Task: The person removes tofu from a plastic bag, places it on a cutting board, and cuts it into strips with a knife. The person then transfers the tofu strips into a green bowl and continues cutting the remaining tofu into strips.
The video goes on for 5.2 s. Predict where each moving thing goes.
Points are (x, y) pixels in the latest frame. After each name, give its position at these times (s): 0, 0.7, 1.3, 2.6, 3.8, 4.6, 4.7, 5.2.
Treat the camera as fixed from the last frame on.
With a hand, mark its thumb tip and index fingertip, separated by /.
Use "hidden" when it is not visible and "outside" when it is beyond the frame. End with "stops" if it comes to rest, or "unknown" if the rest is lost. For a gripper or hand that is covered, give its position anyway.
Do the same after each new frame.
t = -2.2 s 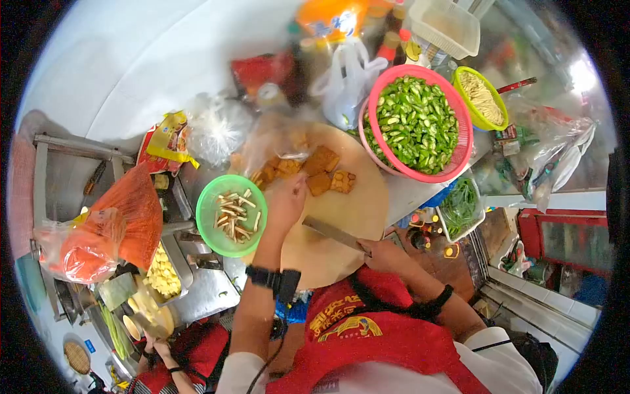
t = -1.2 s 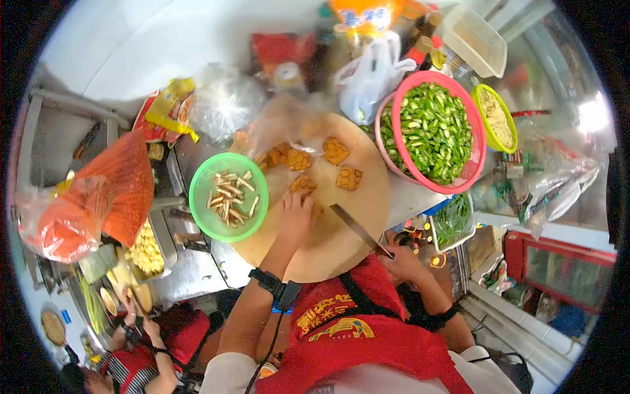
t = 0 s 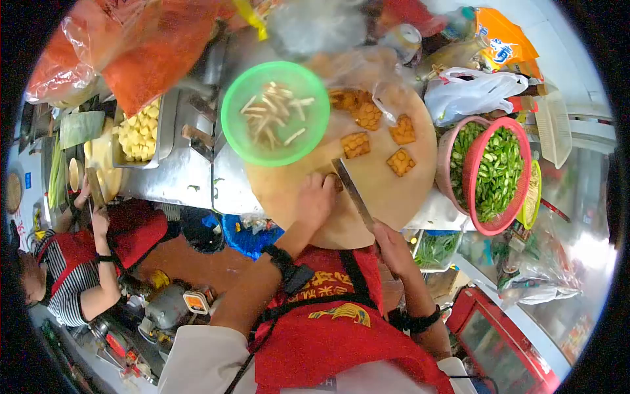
steel cleaver: (351, 192) (351, 203) (343, 191) (348, 196) (338, 195) (338, 212) (333, 208) (330, 204)
brown tofu square: (332, 183) (329, 183) (329, 183) (327, 189) (322, 193) (320, 193) stops
left hand: (330, 189)/(329, 181) (331, 190)/(329, 182) (328, 194)/(326, 185) (330, 200)/(325, 192) (319, 203)/(319, 193) (319, 201)/(315, 191) stops
right hand: (372, 228)/(368, 221) (372, 239)/(371, 231) (360, 223)/(360, 220) (371, 229)/(364, 228) (361, 230)/(357, 224) (361, 243)/(358, 233) (353, 240)/(353, 226) (349, 236)/(347, 225)

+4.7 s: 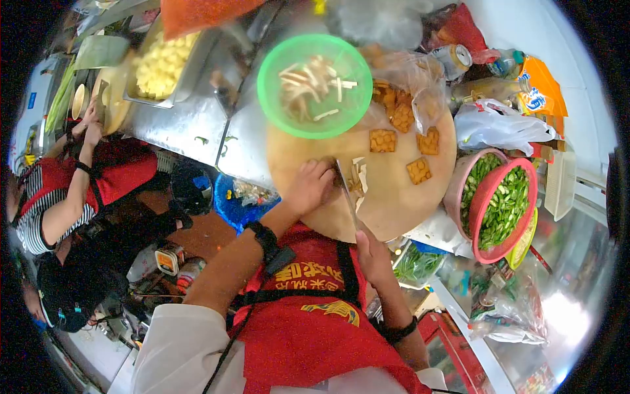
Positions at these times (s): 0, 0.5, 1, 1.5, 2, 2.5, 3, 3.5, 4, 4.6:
steel cleaver: (348, 196) (344, 191) (376, 228) (361, 243) (342, 221) (348, 223) (344, 222) (333, 217) (370, 190) (356, 195)
brown tofu square: (382, 141) (382, 141) (382, 141) (387, 141) (420, 167) (424, 145) (419, 142) (415, 137) (319, 181) (320, 180)
left hand: (330, 186)/(330, 176) (329, 184)/(330, 176) (368, 223)/(378, 198) (383, 159)/(394, 134) (418, 179)/(425, 152) (420, 148)/(436, 130) (418, 148)/(438, 126) (418, 152)/(423, 136) (313, 178)/(309, 167) (315, 197)/(321, 169)
right hand: (361, 233)/(361, 220) (357, 228)/(355, 217) (373, 263)/(379, 244) (376, 291)/(380, 276) (355, 250)/(353, 237) (355, 254)/(352, 241) (351, 250)/(349, 234) (349, 246)/(348, 231) (380, 234)/(380, 223) (368, 239)/(368, 228)

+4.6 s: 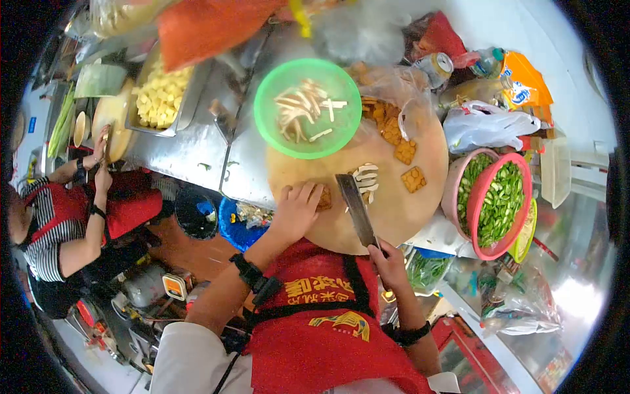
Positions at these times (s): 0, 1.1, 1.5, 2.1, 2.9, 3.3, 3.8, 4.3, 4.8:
steel cleaver: (355, 209) (355, 200) (357, 202) (353, 194) (347, 195) (346, 192) (348, 200) (346, 209) (340, 196)
brown tofu square: (320, 197) (339, 183) (339, 181) (340, 180) (334, 181) (329, 181) (328, 183) (324, 183) (320, 181)
left hand: (317, 213)/(320, 187) (337, 195)/(338, 176) (332, 189)/(334, 179) (331, 192)/(335, 180) (330, 194)/(330, 186) (330, 197)/(331, 188) (329, 200)/(331, 189) (326, 200)/(328, 190) (325, 204)/(328, 193)
right hand: (370, 249)/(370, 239) (369, 238)/(366, 227) (372, 244)/(371, 231) (363, 231)/(363, 220) (361, 232)/(360, 222) (358, 229)/(358, 218) (366, 240)/(364, 227) (361, 245)/(360, 227) (352, 235)/(352, 224)

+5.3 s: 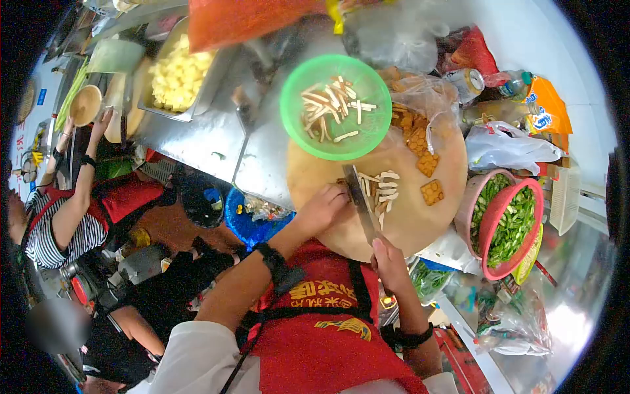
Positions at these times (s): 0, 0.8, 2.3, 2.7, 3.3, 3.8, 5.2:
steel cleaver: (360, 202) (358, 209) (375, 219) (391, 242) (418, 228) (375, 202) (411, 231)
bunch of tofu strips: (380, 192) (380, 192) (376, 193) (374, 185) (362, 199) (364, 190) (329, 111)
left hand: (340, 209)/(346, 200) (339, 205)/(340, 196) (334, 202)/(334, 192) (384, 212)/(398, 187) (366, 216)/(380, 190) (383, 209)/(381, 181) (425, 145)/(430, 126)
right hand: (376, 243)/(373, 232) (372, 255)/(373, 239) (390, 267)/(397, 247) (400, 285)/(406, 271) (411, 264)/(406, 274) (359, 247)/(358, 254) (411, 274)/(410, 269)

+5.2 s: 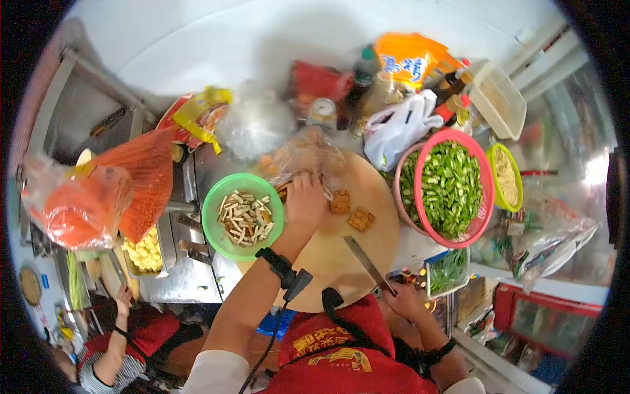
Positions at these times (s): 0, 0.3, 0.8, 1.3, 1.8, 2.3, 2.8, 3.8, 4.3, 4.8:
steel cleaver: (364, 261) (364, 262) (363, 261) (358, 259) (351, 290) (353, 292) (363, 265) (338, 269) (335, 274) (351, 285)
brown tofu square: hidden hidden hidden hidden hidden hidden (328, 225) (294, 270) (296, 274) (300, 273)
left hand: (320, 195)/(313, 178) (310, 194)/(303, 170) (281, 176)/(278, 167) (299, 197)/(300, 168) (297, 211)/(294, 187) (310, 214)/(306, 196) (323, 226)/(317, 212) (302, 284)/(289, 263) (303, 287)/(292, 271) (306, 282)/(296, 269)
right hand: (385, 294)/(386, 288) (380, 293)/(379, 285) (378, 292)/(377, 281) (372, 296)/(369, 281) (370, 292)/(367, 278) (370, 295)/(366, 279) (382, 300)/(380, 290) (360, 299)/(359, 288) (357, 302)/(357, 292) (377, 310)/(373, 301)

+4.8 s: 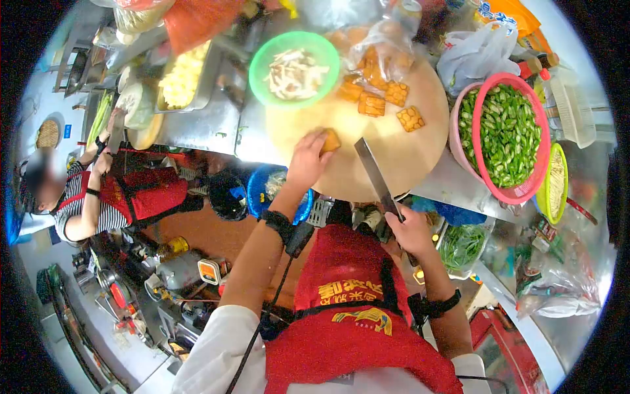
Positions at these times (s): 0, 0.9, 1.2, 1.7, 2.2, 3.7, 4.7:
steel cleaver: (375, 174) (345, 149) (337, 148) (337, 140) (343, 155) (337, 159) (326, 149)
brown tofu square: (328, 141) (327, 140) (325, 141) (328, 141) (325, 141) (317, 142) (313, 146)
left hand: (329, 154)/(325, 134) (327, 151)/(325, 142) (328, 151)/(327, 141) (328, 153)/(326, 141) (324, 151)/(322, 143) (322, 156)/(321, 148) (318, 163)/(318, 153)
right hand: (389, 215)/(388, 206) (363, 182)/(368, 180) (354, 179)/(357, 167) (353, 172)/(355, 170) (361, 185)/(362, 179) (359, 190)/(359, 181) (347, 178)/(348, 176)

